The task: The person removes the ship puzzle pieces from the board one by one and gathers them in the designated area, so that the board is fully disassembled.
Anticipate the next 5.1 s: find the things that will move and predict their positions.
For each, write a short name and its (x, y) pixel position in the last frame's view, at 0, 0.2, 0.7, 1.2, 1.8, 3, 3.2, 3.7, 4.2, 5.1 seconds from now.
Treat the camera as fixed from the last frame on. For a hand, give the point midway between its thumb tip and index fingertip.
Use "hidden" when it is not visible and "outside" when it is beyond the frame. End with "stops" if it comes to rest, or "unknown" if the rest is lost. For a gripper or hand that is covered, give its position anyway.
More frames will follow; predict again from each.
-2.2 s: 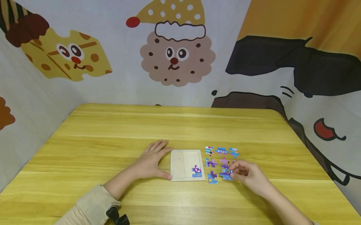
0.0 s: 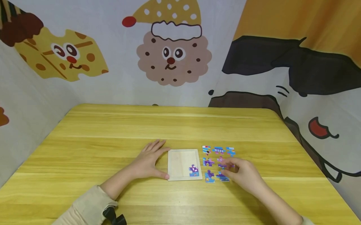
purple and blue puzzle corner piece with lifebuoy: (193, 171) (193, 171) (193, 171) (193, 171) (194, 171) (194, 171) (195, 171) (194, 170) (198, 166) (214, 166)
right hand: (222, 170) (217, 171) (205, 171) (197, 171) (195, 172) (195, 174) (195, 174) (195, 169) (199, 164) (216, 164)

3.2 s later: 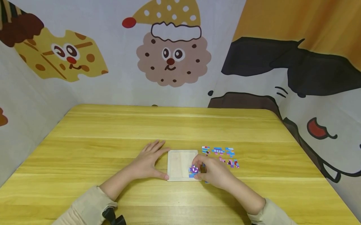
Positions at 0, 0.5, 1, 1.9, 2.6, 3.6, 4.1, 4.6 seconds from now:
purple and blue puzzle corner piece with lifebuoy: (194, 171) (194, 171) (198, 166) (214, 167) (231, 173) (241, 176) (239, 176) hidden
right hand: (195, 174) (195, 170) (199, 165) (215, 164) (233, 171) (243, 175) (239, 174) unknown

